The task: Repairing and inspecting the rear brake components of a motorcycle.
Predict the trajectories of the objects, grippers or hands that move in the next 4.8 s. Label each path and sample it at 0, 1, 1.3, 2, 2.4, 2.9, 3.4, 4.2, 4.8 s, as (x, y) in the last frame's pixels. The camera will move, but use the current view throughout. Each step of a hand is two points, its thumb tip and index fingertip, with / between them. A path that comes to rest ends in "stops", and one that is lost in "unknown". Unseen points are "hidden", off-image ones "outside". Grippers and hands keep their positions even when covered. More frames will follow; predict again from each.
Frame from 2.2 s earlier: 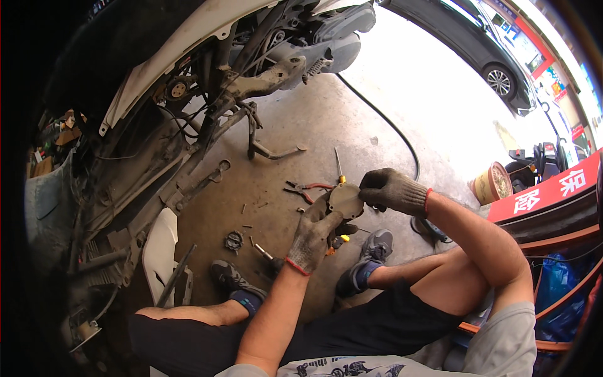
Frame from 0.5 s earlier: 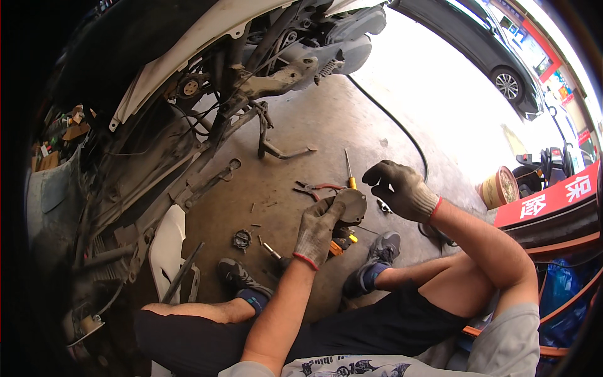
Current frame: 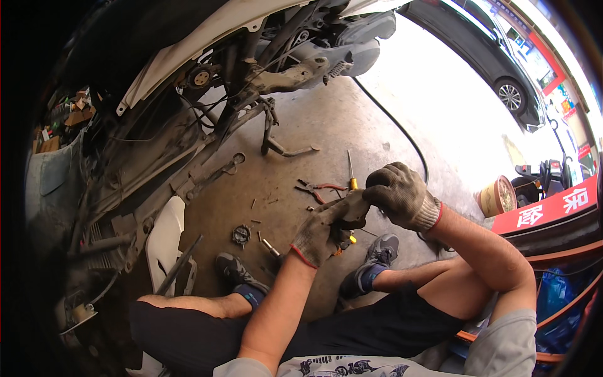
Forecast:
thin round gray gasket plate: (356, 205) (358, 193) (356, 195) (356, 194) (368, 207) (372, 213) (378, 202) (383, 196) (388, 194)
left hand: (344, 202)/(358, 197) (345, 197)/(351, 194) (344, 197)/(350, 195) (349, 198)/(352, 196) (359, 210)/(357, 203) (372, 214)/(367, 209) (265, 193)/(261, 189) (253, 237)/(234, 226) (263, 231)/(246, 236)

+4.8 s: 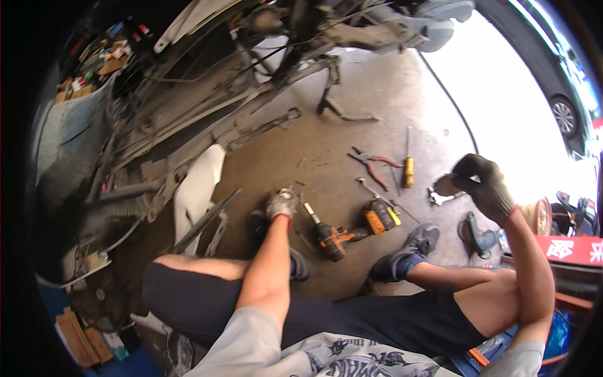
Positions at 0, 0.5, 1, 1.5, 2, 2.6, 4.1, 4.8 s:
thin round gray gasket plate: (448, 185) (454, 169) (457, 163) (448, 158) (446, 158) (444, 158) (405, 161) (407, 162)
round dark metal housing: (285, 195) (316, 170) (386, 171) (396, 170) (395, 169) (399, 171) (387, 158) (388, 159)
left hand: (298, 193)/(279, 196) (314, 166)/(316, 160) (358, 158)/(382, 156) (370, 160)/(393, 153) (370, 161)/(393, 154) (374, 163)/(394, 154) (374, 151)/(397, 141) (370, 152)/(392, 141)
right hand: (456, 181)/(457, 176) (465, 163)/(463, 159) (469, 157)/(467, 154) (460, 152)/(456, 149) (459, 150)/(455, 148) (455, 151)/(451, 151) (419, 155)/(416, 152) (422, 153)/(415, 154)

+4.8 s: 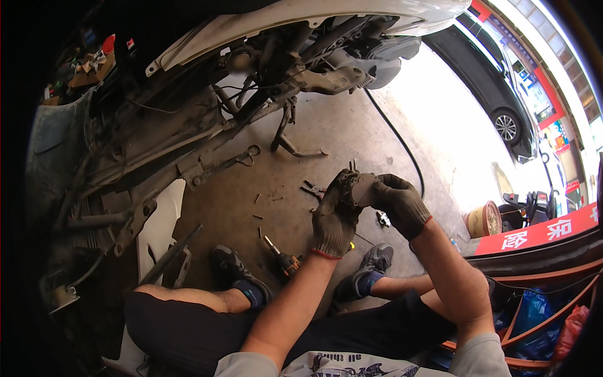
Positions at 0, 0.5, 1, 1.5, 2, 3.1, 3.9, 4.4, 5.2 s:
left hand: (333, 183)/(351, 173) (333, 182)/(350, 172) (335, 182)/(350, 172) (337, 185)/(350, 172) (337, 186)/(351, 173) (350, 187)/(356, 174) (350, 188)/(348, 173) (359, 193)/(351, 172) (362, 197)/(358, 170)
right hand: (377, 181)/(370, 182) (373, 181)/(367, 183) (373, 181)/(367, 183) (371, 181)/(366, 183) (371, 183)/(367, 183) (371, 185)/(372, 181) (359, 201)/(372, 173) stops

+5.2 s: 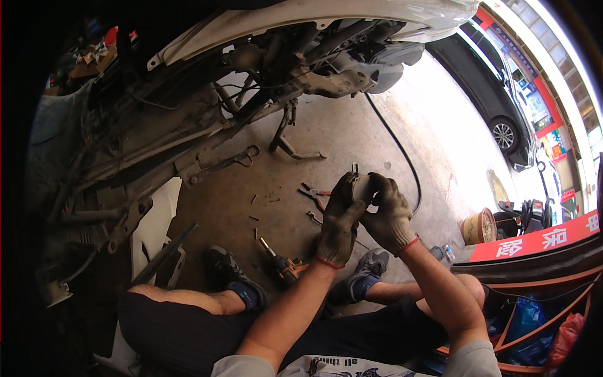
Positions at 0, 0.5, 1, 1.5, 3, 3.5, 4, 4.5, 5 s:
thin round gray gasket plate: (363, 189) (354, 192) (342, 187) (347, 189) (347, 193) (349, 192) (351, 193) (346, 191) (355, 179)
round dark metal housing: (356, 188) (352, 192) (341, 188) (346, 190) (346, 195) (348, 194) (349, 195) (345, 193) (354, 182)
left hand: (362, 202)/(358, 175) (346, 194)/(354, 177) (334, 189)/(340, 173) (338, 186)/(344, 173) (336, 187)/(340, 170) (339, 187)/(343, 168) (339, 190)/(341, 170) (341, 190)/(339, 170) (349, 179)/(342, 157)
right hand: (360, 208)/(374, 176) (354, 212)/(372, 175) (355, 210)/(366, 175) (355, 207)/(364, 175) (352, 212)/(360, 181) (356, 211)/(363, 179) (356, 211)/(366, 177) (355, 209)/(367, 174) (327, 216)/(328, 214)

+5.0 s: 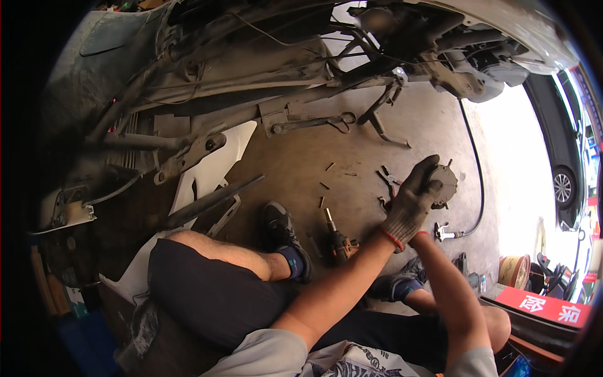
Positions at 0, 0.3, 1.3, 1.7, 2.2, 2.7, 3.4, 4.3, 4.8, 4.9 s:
thin round gray gasket plate: (442, 185) (421, 174) (418, 173) (429, 185) (429, 184) (425, 184) (426, 192) (426, 184) (410, 169) (416, 169)
round dark metal housing: (440, 187) (420, 175) (416, 172) (428, 182) (428, 181) (425, 181) (427, 188) (426, 180) (411, 166) (416, 165)
small metal screw: (330, 166) (330, 166) (456, 154) (461, 179) (458, 179) (453, 182) (448, 185) hidden hidden hidden
small metal screw: (324, 186) (324, 186) (324, 186) (324, 186) (324, 186) (324, 186) (324, 186) (324, 186) (310, 190) (318, 189)
left hand: (438, 183)/(435, 158) (417, 176)/(411, 149) (413, 171)/(408, 147) (430, 178)/(424, 158) (434, 185)/(427, 159) (428, 186)/(421, 159) (429, 193)/(426, 167) (426, 188)/(422, 157) (411, 173)/(402, 146) (416, 173)/(406, 146)
right hand: (388, 207)/(389, 206) (330, 191)/(331, 181) (449, 166)/(448, 158) (448, 181)/(447, 173) (448, 182)/(449, 175) (443, 185)/(446, 181) (439, 184)/(441, 184) (386, 201)/(383, 200) (314, 209)/(311, 206) (322, 205)/(323, 201)

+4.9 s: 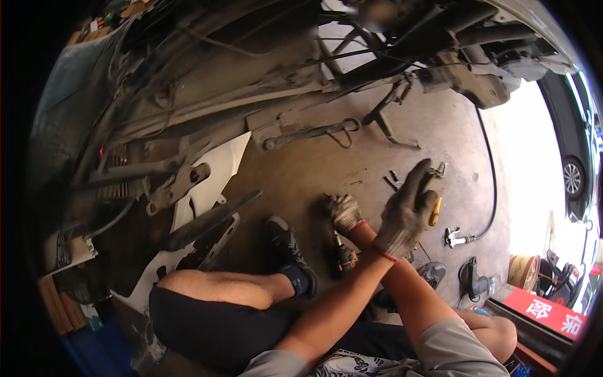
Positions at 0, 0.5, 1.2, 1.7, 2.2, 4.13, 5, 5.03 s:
round dark metal housing: (433, 184) (393, 176) (409, 188) (415, 187) (421, 190) (453, 218) stops
small metal screw: (327, 195) (443, 197) (446, 240) (439, 236) hidden hidden hidden hidden
left hand: (433, 193)/(423, 160) (397, 175)/(395, 151) (412, 192)/(412, 161) (419, 194)/(417, 163) (424, 199)/(424, 167) (445, 216)/(441, 173) (445, 216)/(459, 188) (446, 217)/(461, 191)
right hand: (332, 210)/(333, 205) (436, 199)/(434, 192) (429, 220)/(428, 211) (426, 218)/(432, 215) (421, 214)/(426, 211) (443, 242)/(474, 225) (446, 236)/(476, 220) (446, 236)/(476, 220)

